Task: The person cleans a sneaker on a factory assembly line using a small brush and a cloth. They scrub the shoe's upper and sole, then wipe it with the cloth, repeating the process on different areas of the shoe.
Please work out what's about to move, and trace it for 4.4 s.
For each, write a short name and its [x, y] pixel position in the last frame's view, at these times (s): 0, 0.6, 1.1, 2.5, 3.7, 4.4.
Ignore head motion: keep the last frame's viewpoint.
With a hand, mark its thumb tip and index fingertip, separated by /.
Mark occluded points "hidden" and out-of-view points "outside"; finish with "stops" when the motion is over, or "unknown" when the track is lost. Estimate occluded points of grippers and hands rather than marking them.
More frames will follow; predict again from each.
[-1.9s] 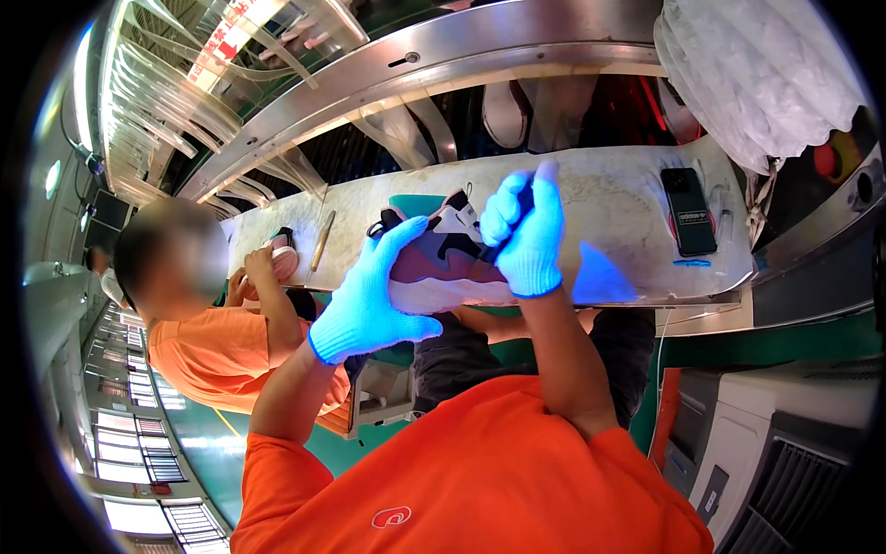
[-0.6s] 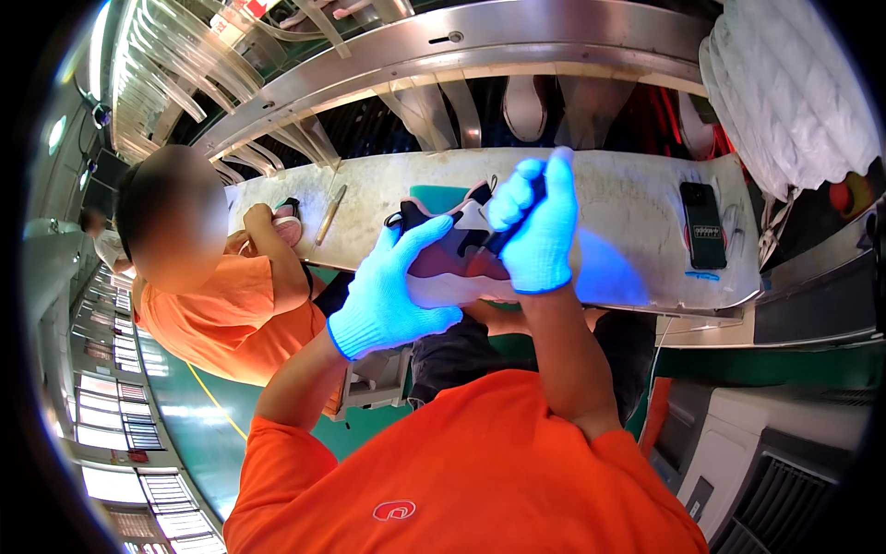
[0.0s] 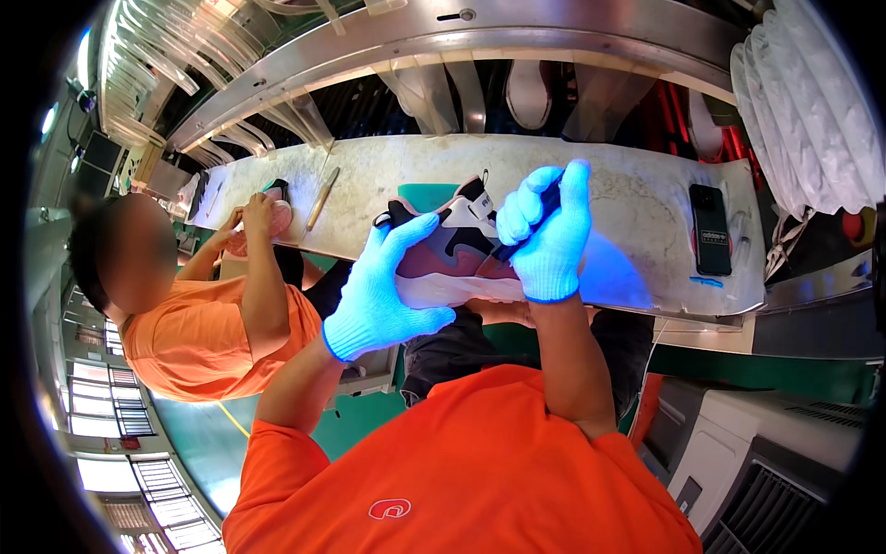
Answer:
pink, white and black sneaker with sole: [450, 253] [444, 253] [443, 247] [494, 246] [509, 246] [509, 246]
black-handled scraper knife: [526, 226] [513, 227] [494, 214] [575, 215] [592, 218] [578, 231]
left hand: [441, 310]/[431, 217] [440, 296]/[423, 219] [433, 266]/[426, 219] [446, 290]/[452, 206] [491, 290]/[508, 185] [493, 285]/[511, 188]
right hand: [588, 166]/[542, 187] [575, 165]/[529, 189] [512, 144]/[496, 172] [543, 215]/[559, 217] [594, 154]/[586, 170] [639, 181]/[601, 199]

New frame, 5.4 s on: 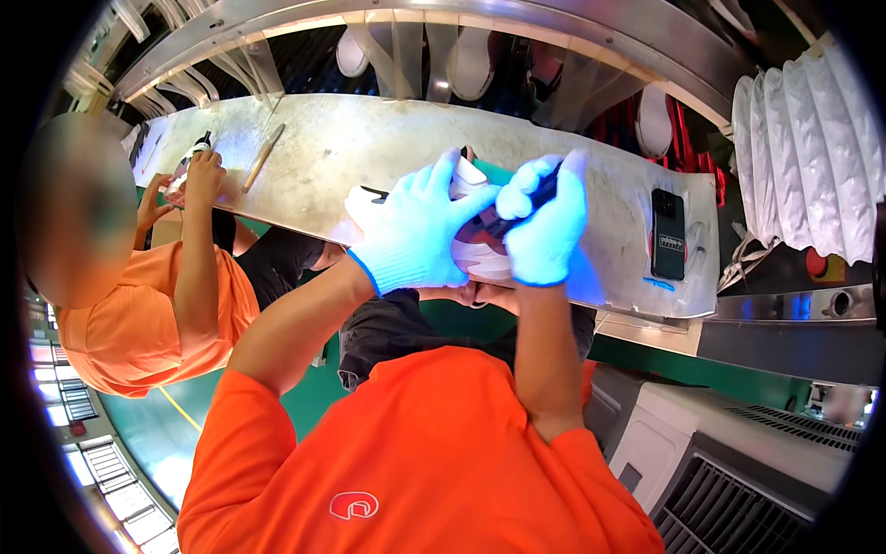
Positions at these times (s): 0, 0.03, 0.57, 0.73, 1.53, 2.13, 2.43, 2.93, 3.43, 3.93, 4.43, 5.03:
pink, white and black sneaker with sole: [471, 229] [474, 230] [474, 230] [474, 233] [453, 233] [450, 230] [454, 233] [437, 220] [415, 279] [419, 280] [426, 271] [435, 216]
black-handled scraper knife: [526, 204] [540, 202] [568, 203] [541, 208] [592, 220] stops
left hand: [462, 273]/[497, 186] [462, 274]/[497, 190] [459, 280]/[493, 206] [460, 278]/[494, 209] [462, 270]/[482, 229] [443, 270]/[430, 184] [453, 269]/[431, 185] [354, 182]/[341, 162] [370, 292]/[351, 195] [375, 281]/[371, 216] [363, 251]/[373, 207] [355, 262]/[381, 189]
right hand: [583, 153]/[546, 171] [585, 148]/[550, 170] [619, 150]/[582, 165] [589, 149]/[550, 168] [481, 293]/[478, 251] [470, 269]/[487, 226] [477, 287]/[485, 222] [473, 249]/[485, 215] [482, 287]/[482, 254] [490, 300]/[486, 255] [480, 282]/[485, 238] [486, 209]/[496, 189]

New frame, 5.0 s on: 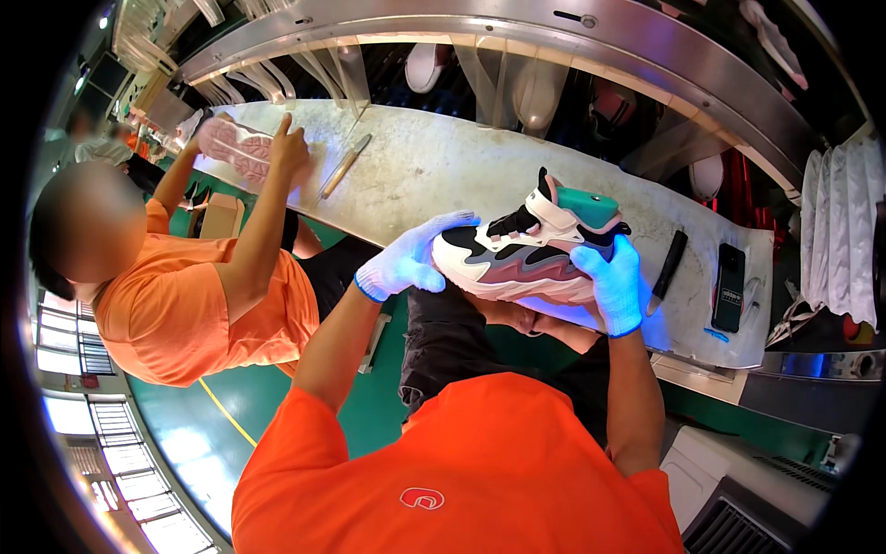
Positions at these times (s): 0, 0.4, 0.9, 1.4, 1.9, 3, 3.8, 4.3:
pink, white and black sneaker with sole: [526, 252] [529, 252] [533, 254] [527, 252] [542, 252] [549, 210] [532, 261] hidden
black-handled scraper knife: [667, 271] [667, 271] [667, 271] [667, 271] [667, 271] [610, 289] [652, 292] [652, 292]
left hand: [449, 289]/[472, 218] [460, 289]/[481, 230] [494, 309]/[493, 212] [477, 304]/[498, 207] [522, 289]/[507, 214] [517, 239]/[510, 187] [496, 286]/[495, 226] [481, 253]/[471, 225]
right hand: [575, 250]/[582, 230] [574, 254]/[584, 234] [566, 260]/[571, 236] [567, 250]/[572, 231] [568, 249]/[572, 229] [589, 278]/[598, 283] [544, 306]/[553, 255] unknown

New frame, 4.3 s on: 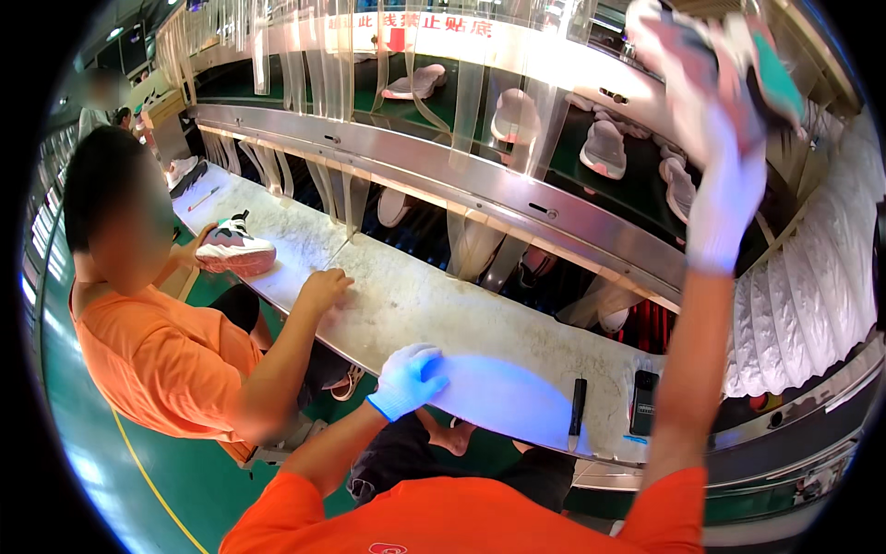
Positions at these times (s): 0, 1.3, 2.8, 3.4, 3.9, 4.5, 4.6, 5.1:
sneaker upper on teal last: [473, 249] [486, 354] [559, 408] [548, 430] [544, 430] stops
pink and white shoe sole: [515, 118] [535, 125] [527, 459] [513, 480] stops
left hand: [444, 378]/[438, 354] [473, 389]/[493, 392] [528, 433]/[534, 402] [511, 494]/[500, 471] [512, 490]/[498, 475] [518, 485]/[497, 472] [518, 485]/[497, 473] [516, 483]/[503, 456]
right hand: [716, 113]/[724, 98] [546, 135]/[539, 129] [558, 458]/[574, 432] [517, 487]/[543, 469] [517, 485]/[539, 473] [522, 484]/[539, 472] [525, 485]/[542, 473] [518, 483]/[547, 463]

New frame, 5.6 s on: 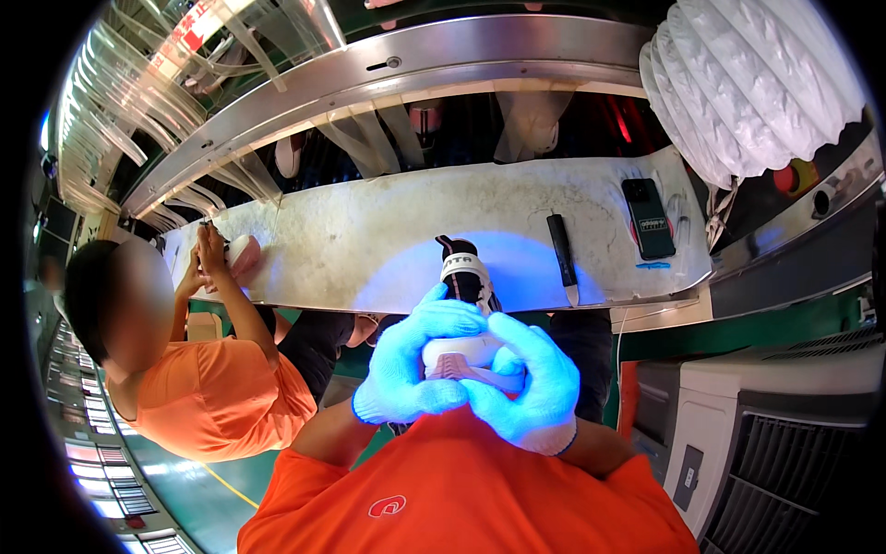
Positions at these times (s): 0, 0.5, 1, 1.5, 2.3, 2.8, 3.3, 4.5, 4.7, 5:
sneaker upper on teal last: [465, 294] [469, 289] [462, 290] [463, 284] [450, 292] [443, 278] [441, 281] [441, 273] stops
pink and white shoe sole: [464, 371] [462, 363] [450, 365] [439, 348] [436, 354] [424, 335] [431, 341] [435, 321] stops
left hand: [464, 392]/[475, 327] [456, 385]/[465, 320] [427, 347]/[446, 329] [446, 356]/[435, 310] [426, 350]/[402, 312] [420, 341]/[396, 294] [415, 332]/[386, 288] [413, 316]/[381, 275] [418, 313]/[384, 273] [412, 316]/[383, 274]
right hand: [466, 379]/[493, 320] [459, 372]/[488, 308] [435, 376]/[458, 313] [434, 359]/[463, 305] [431, 375]/[465, 347] [413, 346]/[445, 285] [432, 367]/[456, 336] [439, 342]/[471, 309] [439, 345]/[471, 322] [440, 337]/[472, 316]

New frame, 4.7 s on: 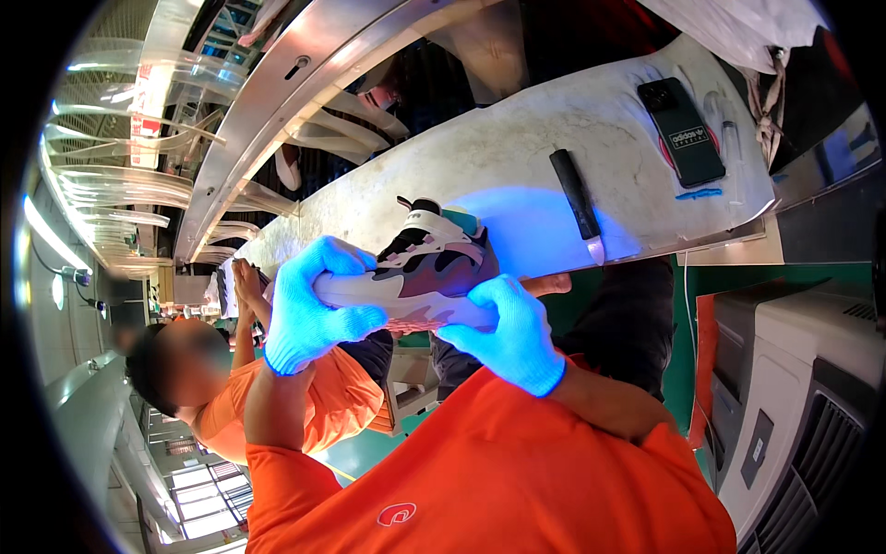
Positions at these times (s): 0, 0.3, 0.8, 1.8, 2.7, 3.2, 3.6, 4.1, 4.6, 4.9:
sneaker upper on teal last: [425, 258] [421, 257] [417, 259] [413, 274] [419, 277] [408, 270] [460, 229] [458, 292] [384, 325] [421, 311]
pink and white shoe sole: [422, 313] [419, 310] [411, 313] [415, 323] [429, 326] [400, 320] [502, 287] [481, 341] [384, 400] [428, 410]
left hand: [387, 318]/[354, 279] [382, 321]/[353, 280] [371, 326]/[349, 282] [406, 330]/[396, 273] [425, 330]/[392, 274] [404, 281]/[392, 281] [488, 388]/[488, 307] [508, 367]/[489, 333] [420, 415]/[386, 398] [434, 415]/[423, 399]
right hand: [446, 333]/[479, 301] [444, 324]/[475, 296] [443, 319]/[473, 280] [429, 327]/[441, 299] [427, 327]/[445, 302] [434, 324]/[451, 282] [509, 323]/[525, 272] [429, 378]/[438, 295] [368, 426]/[366, 353] [411, 436]/[404, 365]

